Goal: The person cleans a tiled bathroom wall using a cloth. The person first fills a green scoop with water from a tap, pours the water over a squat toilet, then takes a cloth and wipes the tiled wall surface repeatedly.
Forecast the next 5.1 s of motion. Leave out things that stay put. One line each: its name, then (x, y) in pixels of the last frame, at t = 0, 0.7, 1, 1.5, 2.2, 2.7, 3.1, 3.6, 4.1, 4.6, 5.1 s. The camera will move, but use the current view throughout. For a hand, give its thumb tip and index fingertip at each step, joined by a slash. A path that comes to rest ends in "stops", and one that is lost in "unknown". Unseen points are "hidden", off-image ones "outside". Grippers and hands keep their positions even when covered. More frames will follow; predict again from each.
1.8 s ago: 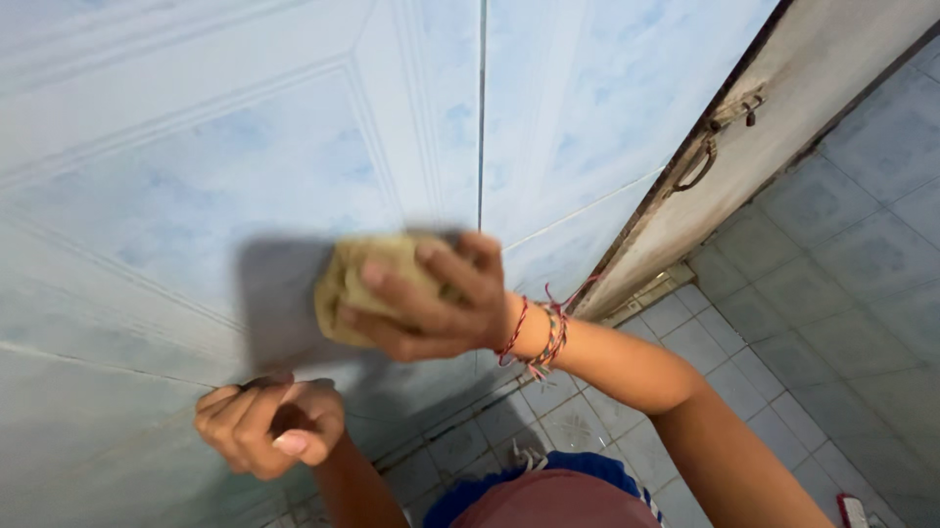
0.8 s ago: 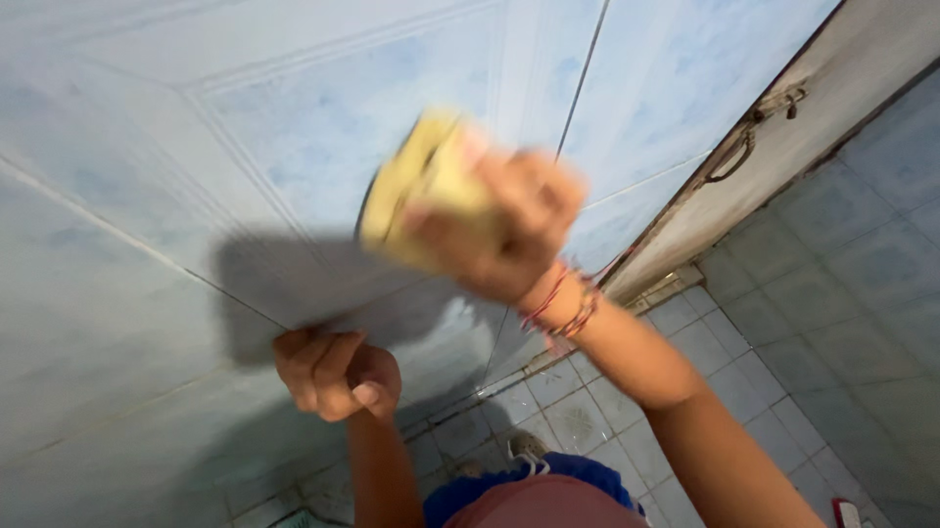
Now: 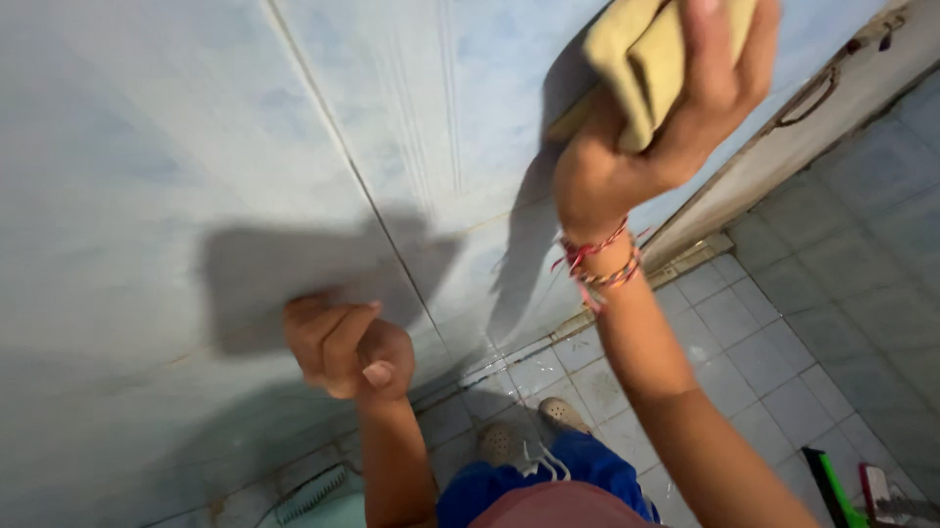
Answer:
yellow cloth: (654, 59) (606, 156) (676, 153) (464, 289) (459, 137) (449, 265) (854, 65) (721, 30) (755, 42) (517, 167) (682, 137)
left hand: (365, 371)/(374, 304) (367, 404)/(378, 329) (390, 401)/(403, 324) (412, 380)/(423, 327) (408, 376)/(424, 319) (415, 374)/(423, 319) (421, 376)/(433, 323) (470, 346)/(478, 301) (450, 344)/(453, 298) (466, 340)/(463, 296) (465, 335)/(467, 289)
right hand: (616, 76)/(687, 21) (550, 173)/(607, 165) (634, 172)/(699, 145) (429, 287)/(430, 310) (425, 176)/(435, 122) (429, 266)/(423, 270) (834, 20)/outside (688, 49)/outside (676, 70)/outside (511, 187)/(572, 142) (626, 138)/(716, 127)

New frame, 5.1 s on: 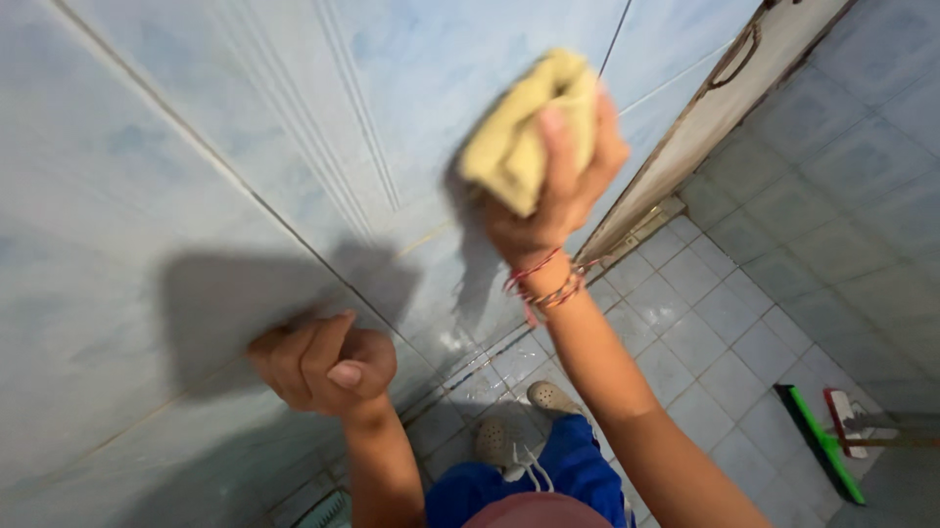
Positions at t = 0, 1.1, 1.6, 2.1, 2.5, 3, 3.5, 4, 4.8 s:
yellow cloth: (529, 129) (469, 233) (613, 109) (566, 133) (584, 131) (454, 288) (578, 184) (492, 271) (478, 291)
left hand: (334, 372)/(346, 318) (337, 429)/(332, 377) (350, 449)/(357, 391) (425, 410)/(434, 362) (435, 401)/(438, 358) (439, 432)/(415, 359) (430, 423)/(413, 366) (439, 415)/(420, 363) (437, 417)/(418, 374)
right hand: (481, 137)/(551, 117) (445, 221)/(454, 242) (582, 132)/(650, 91) (536, 156)/(591, 119) (563, 158)/(605, 120) (425, 280)/(470, 282) (564, 196)/(610, 161) (471, 276)/(514, 251) (471, 296)/(514, 269)

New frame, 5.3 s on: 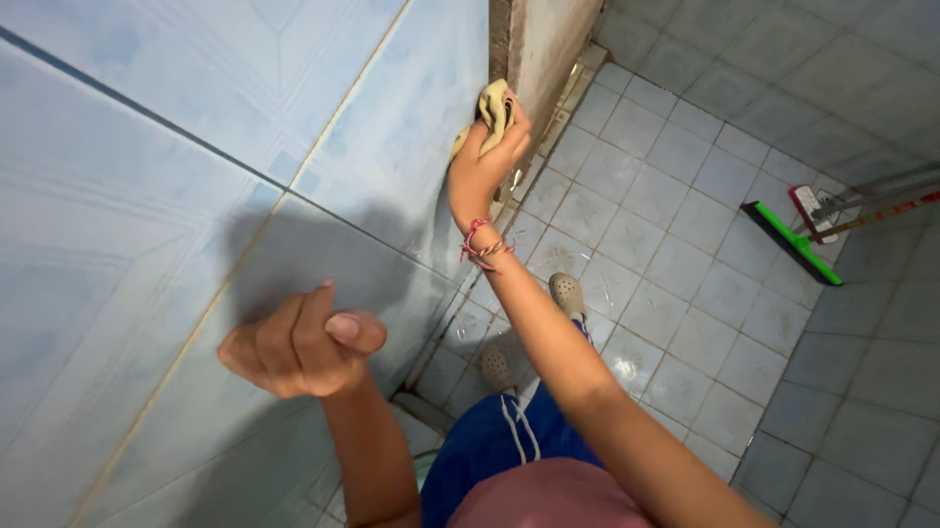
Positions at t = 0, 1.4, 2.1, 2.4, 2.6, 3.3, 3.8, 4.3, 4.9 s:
yellow cloth: (491, 114) (488, 175) (465, 194) (440, 224) (417, 264) (464, 263) (423, 263) (454, 259) (425, 283)
left hand: (327, 322)/(319, 291) (373, 335)/(366, 317) (370, 334)/(359, 314) (365, 337)/(352, 314) (370, 369)/(345, 330) (415, 430)/(409, 396) (402, 395)/(390, 373) (402, 401)/(390, 378) (401, 384)/(394, 372)
right hand: (480, 125)/(507, 95) (480, 182)/(495, 165) (456, 203)/(475, 183) (433, 228)/(448, 211) (410, 273)/(434, 248) (457, 265)/(470, 255) (422, 275)/(437, 251) (447, 263)/(456, 255) (417, 292)/(430, 268)

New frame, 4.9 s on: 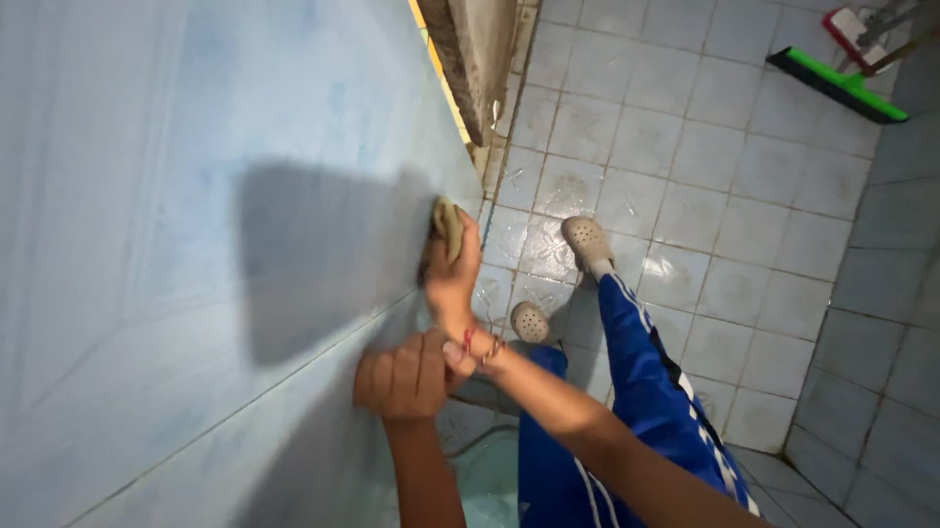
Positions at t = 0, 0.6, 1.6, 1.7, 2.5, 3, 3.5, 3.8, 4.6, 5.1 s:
yellow cloth: (446, 229) (465, 176) (496, 143) (496, 141) outside (427, 187) outside (456, 167) (542, 91) (518, 112)
left hand: (441, 344)/(432, 331) (425, 350)/(425, 337) (384, 373)/(379, 333) (391, 348)/(385, 316) (403, 335)/(398, 290) (404, 396)/(392, 306) (401, 384)/(393, 292) (403, 386)/(394, 295) (410, 385)/(399, 299) (416, 388)/(403, 304)
right hand: (440, 240)/(450, 212) (457, 182)/(469, 159) (485, 151)/(506, 116) (483, 149)/(503, 113) (511, 38)/outside (395, 205)/(419, 187) outside (447, 173)/(463, 156) (521, 103)/(566, 73) (488, 132)/(518, 126)

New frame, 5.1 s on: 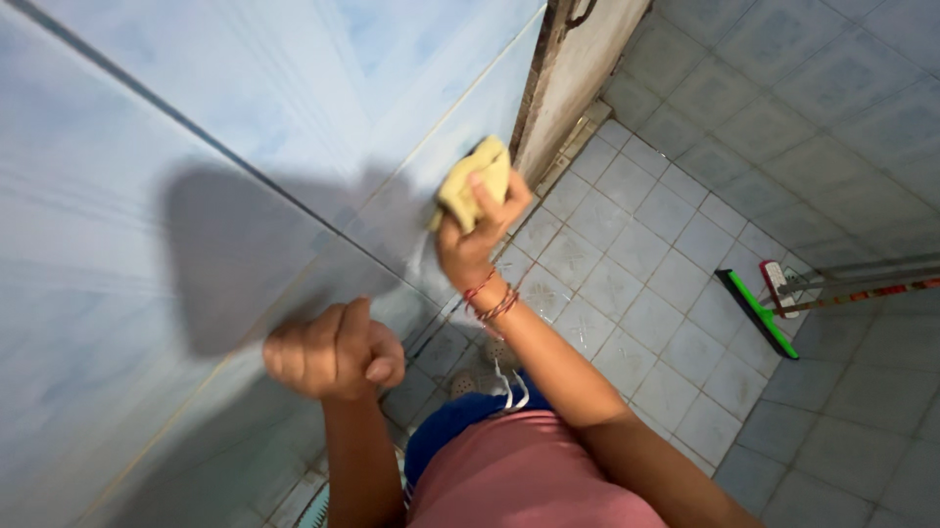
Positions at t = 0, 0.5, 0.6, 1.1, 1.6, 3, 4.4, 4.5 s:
yellow cloth: (474, 180) (478, 202) (469, 202) (477, 212) (465, 191) (537, 137) (342, 169) (303, 102)
left hand: (365, 360)/(362, 299) (379, 356)/(378, 299) (387, 361)/(384, 300) (409, 343)/(402, 291) (395, 338)/(392, 290) (384, 374)/(399, 311) (260, 388)/(306, 328) (232, 409)/(288, 343)
right hand: (449, 194)/(474, 187) (467, 199)/(490, 189) (456, 208)/(481, 192) (458, 222)/(481, 203) (451, 202)/(476, 176) (506, 156)/(540, 125) (313, 189)/(314, 160) (287, 147)/(267, 98)

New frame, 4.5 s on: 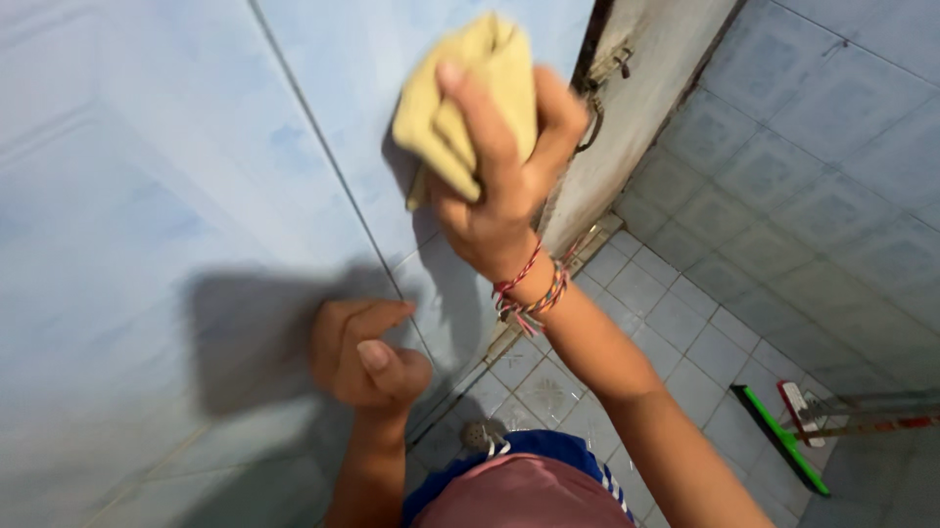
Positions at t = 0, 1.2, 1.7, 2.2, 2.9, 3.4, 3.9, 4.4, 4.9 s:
yellow cloth: (467, 106) (276, 25) (278, 282) (181, 115) (261, 259) (379, 15) (218, 103) (469, 44) (306, 253)
left hand: (368, 340)/(403, 308) (142, 460)/(188, 394) (114, 476)/(157, 402) (154, 442)/(204, 383) (170, 393)/(240, 339) (203, 389)/(261, 333) (219, 405)/(264, 348) (204, 412)/(256, 359) (216, 399)/(261, 357)
right hand: (436, 145)/(456, 92) (273, 104)/(227, 31) (273, 286)/(228, 316) (170, 156)/(96, 109) (235, 273)/(207, 275) (354, 12)/outside (219, 153)/(183, 86) (449, 87)/(444, 24) (287, 262)/(273, 266)

